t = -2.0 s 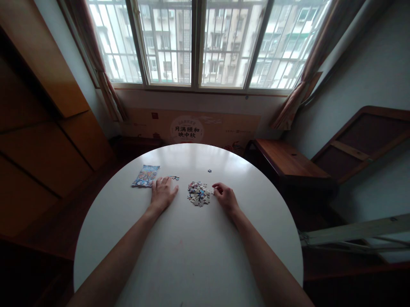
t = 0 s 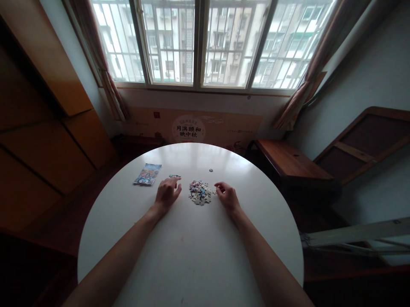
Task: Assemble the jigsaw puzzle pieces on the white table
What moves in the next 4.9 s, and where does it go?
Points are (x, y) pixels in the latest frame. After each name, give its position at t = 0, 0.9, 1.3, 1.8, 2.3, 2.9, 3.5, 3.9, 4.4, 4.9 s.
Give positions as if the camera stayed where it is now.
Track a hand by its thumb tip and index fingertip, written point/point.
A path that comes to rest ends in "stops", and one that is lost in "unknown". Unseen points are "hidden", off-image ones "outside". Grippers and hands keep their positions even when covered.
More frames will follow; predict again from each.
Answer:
small multicolored jigsaw piece: hidden (210, 190) (205, 190) (198, 196) (199, 194) (199, 194) (202, 192) (200, 195) stops
left hand: (180, 186)/(181, 179) (185, 190)/(186, 190) (189, 194)/(192, 191) (195, 199)/(197, 196) (195, 198)/(195, 195) stops
right hand: (217, 188)/(214, 187) (211, 191)/(209, 191) (205, 190)/(205, 191) (200, 196)/(198, 196) (201, 194)/(200, 193) (200, 195)/(200, 194) (203, 191)/(203, 191) (199, 195)/(201, 195) stops

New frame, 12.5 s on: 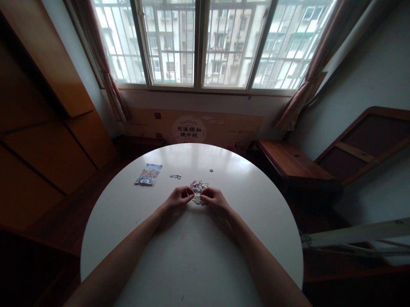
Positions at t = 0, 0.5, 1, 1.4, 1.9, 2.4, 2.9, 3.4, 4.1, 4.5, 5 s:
left hand: (195, 196)/(194, 197) (195, 196)/(194, 197) (196, 196)/(195, 197) (196, 196)/(195, 197) (196, 196)/(195, 197) (196, 196)/(194, 197) (196, 197)/(194, 197) (192, 195)/(188, 198) (186, 191)/(185, 189) (186, 191)/(185, 192) (178, 184)/(179, 182)

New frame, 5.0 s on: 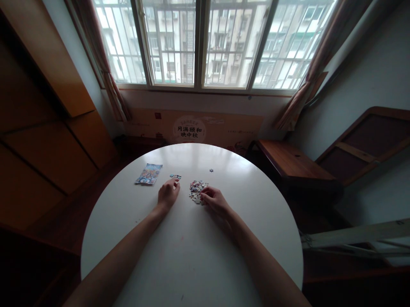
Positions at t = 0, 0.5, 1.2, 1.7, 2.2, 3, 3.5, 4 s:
left hand: (178, 184)/(179, 182) (178, 189)/(181, 189) (182, 188)/(180, 190) (183, 190)/(184, 191) (186, 191)/(183, 195) (190, 192)/(189, 184) (192, 194)/(189, 181) (192, 192)/(186, 179)

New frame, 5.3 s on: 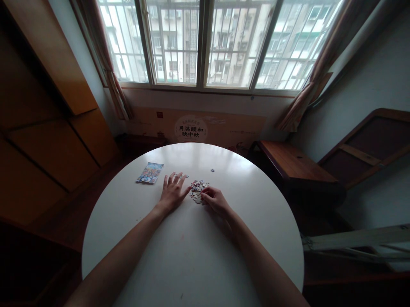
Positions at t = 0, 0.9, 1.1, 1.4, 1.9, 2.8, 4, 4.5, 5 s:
small dark blue jigsaw piece: hidden hidden (208, 190) (209, 190) (200, 193) (203, 197) (204, 194) stops
left hand: (190, 188)/(187, 177) (193, 198)/(194, 193) (194, 198)/(195, 194) (193, 195)/(194, 194) (197, 191)/(197, 193) (201, 198)/(201, 196) (198, 192)/(196, 192) (199, 194)/(197, 193) (200, 195)/(198, 195)
right hand: (201, 194)/(202, 195) (208, 196)/(206, 196) (209, 192)/(208, 193) (210, 191)/(210, 192) (201, 196)/(201, 198) (204, 199)/(207, 205) (204, 196)/(204, 195) stops

